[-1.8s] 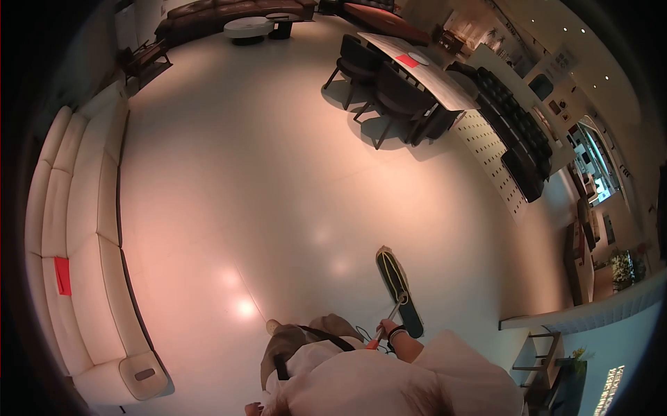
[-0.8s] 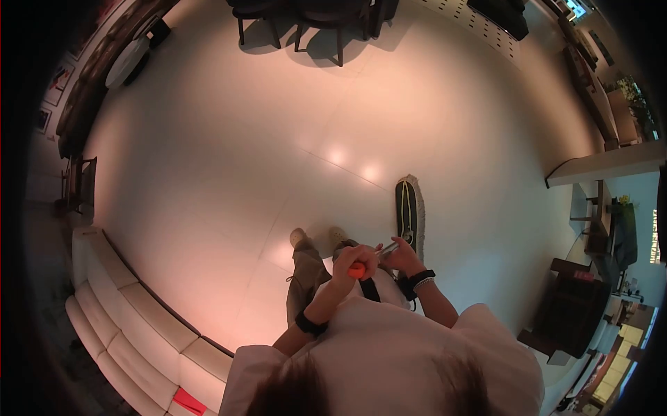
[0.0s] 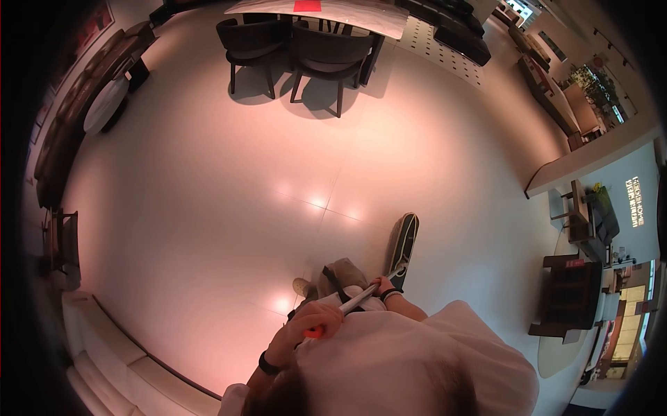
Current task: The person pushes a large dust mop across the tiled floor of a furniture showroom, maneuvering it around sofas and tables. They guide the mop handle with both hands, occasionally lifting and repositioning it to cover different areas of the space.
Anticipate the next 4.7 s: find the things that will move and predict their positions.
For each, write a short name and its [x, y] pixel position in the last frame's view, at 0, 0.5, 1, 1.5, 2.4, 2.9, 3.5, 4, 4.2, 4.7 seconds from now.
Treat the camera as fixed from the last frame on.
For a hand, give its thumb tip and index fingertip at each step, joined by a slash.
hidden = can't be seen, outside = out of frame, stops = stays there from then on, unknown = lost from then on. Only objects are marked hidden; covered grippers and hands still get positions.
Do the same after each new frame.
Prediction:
black and yellow dust mop with orange grip: [399, 266] [342, 214] [347, 145] [378, 66] [386, 84] [414, 118] [434, 176] [476, 139] [477, 128] [490, 139]
left hand: [329, 322]/[321, 329] [243, 316]/[245, 323] [283, 155]/[291, 168] [345, 77]/[346, 81] [288, 163]/[287, 169] [372, 179]/[367, 189] [406, 237]/[406, 239] [446, 175]/[444, 171] [447, 149]/[445, 145] [466, 163]/[467, 161]
right hand: [377, 276]/[381, 279] [347, 242]/[351, 244] [360, 188]/[362, 188] [380, 113]/[381, 114] [394, 153]/[394, 157] [414, 219]/[412, 221] [450, 278]/[450, 281] [483, 201]/[481, 205] [481, 157]/[479, 161] [507, 172]/[505, 170]

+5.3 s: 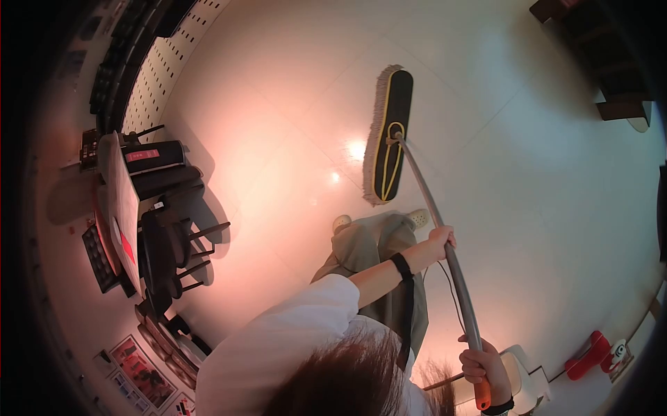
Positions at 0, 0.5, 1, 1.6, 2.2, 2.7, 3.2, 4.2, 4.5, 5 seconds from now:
black and yellow dust mop with orange grip: [395, 133] [377, 26] outside outside [600, 84] [564, 5] outside [637, 130] [643, 171] [624, 105]
left hand: [451, 229]/[446, 230] [432, 138]/[422, 140] [342, 40]/[339, 41] [477, 48]/[473, 46] [600, 162]/[601, 161] [565, 78]/[565, 75] [491, 2]/outside [622, 185]/[622, 187] [627, 237]/[627, 239] [617, 193]/[616, 195]
right hand: [468, 354]/[462, 342] [527, 272]/[517, 261] [391, 12]/[397, 14] [560, 66]/[552, 62] [648, 212]/[643, 205] [639, 133]/[631, 127] [564, 9]/[568, 13] [654, 237]/[651, 229] [655, 274]/[653, 270] [642, 267]/[639, 264]

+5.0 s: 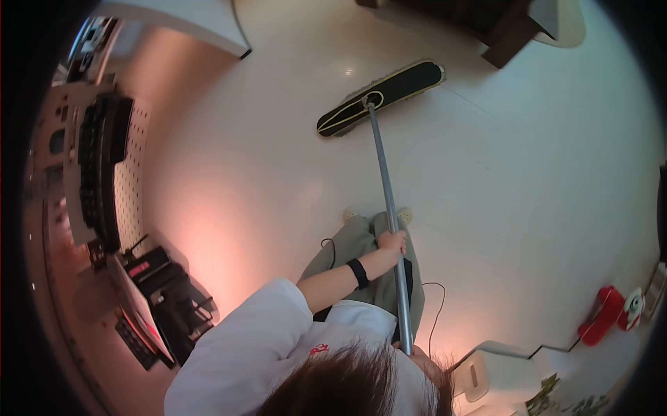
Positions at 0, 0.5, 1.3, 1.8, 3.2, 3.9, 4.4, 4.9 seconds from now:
black and yellow dust mop with orange grip: [372, 101] [213, 176] [410, 225] [459, 242] [282, 353] [365, 324] [429, 330] [327, 396]
left hand: [404, 235]/[401, 238] [251, 188]/[252, 192] [478, 248]/[480, 250] [521, 273]/[521, 277] [313, 344]/[313, 346] [449, 310]/[452, 314] [506, 334]/[503, 336] [382, 381]/[381, 384]
right hand: [396, 357]/[394, 350] [248, 246]/[249, 244] [535, 333]/[527, 334] [534, 380]/[532, 372] [322, 373]/[322, 374] [490, 383]/[486, 379] outside outside

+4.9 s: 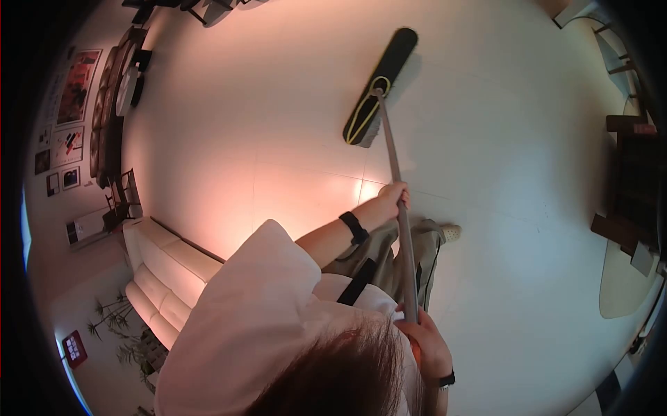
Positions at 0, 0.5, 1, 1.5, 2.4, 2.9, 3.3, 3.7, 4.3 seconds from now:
black and yellow dust mop with orange grip: [379, 88] [276, 129] [385, 201] [506, 236] [503, 259] [575, 274] [602, 304] [623, 308] [632, 198]
left hand: [409, 189]/[402, 191] [303, 174]/[303, 167] [420, 243]/[417, 246] [528, 302]/[527, 304] [465, 281]/[464, 283] [540, 312]/[538, 314] [566, 341]/[564, 339] [584, 334]/[583, 332] [603, 192]/[604, 189]
right hand: [403, 324]/[403, 309] [331, 191]/[324, 192] [477, 328]/[469, 325] [530, 387]/[526, 379] [500, 369]/[496, 366] [545, 383]/[542, 379] [555, 402]/[555, 396] [567, 402]/[567, 395] [630, 254]/[628, 252]

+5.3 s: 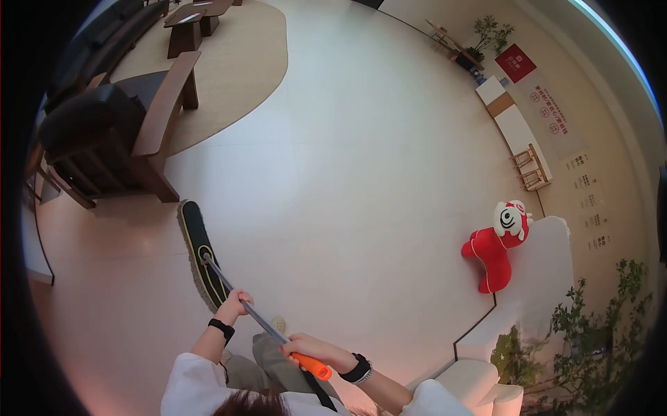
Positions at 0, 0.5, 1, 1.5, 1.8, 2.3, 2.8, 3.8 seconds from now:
black and yellow dust mop with orange grip: [205, 256] [277, 244] [259, 260] [279, 368] outside outside hidden hidden
left hand: [245, 293]/[240, 296] [311, 296]/[304, 299] [293, 339]/[288, 336] outside outside outside outside unknown
right hand: [286, 353]/[284, 355] [398, 397]/[384, 394] outside outside unknown

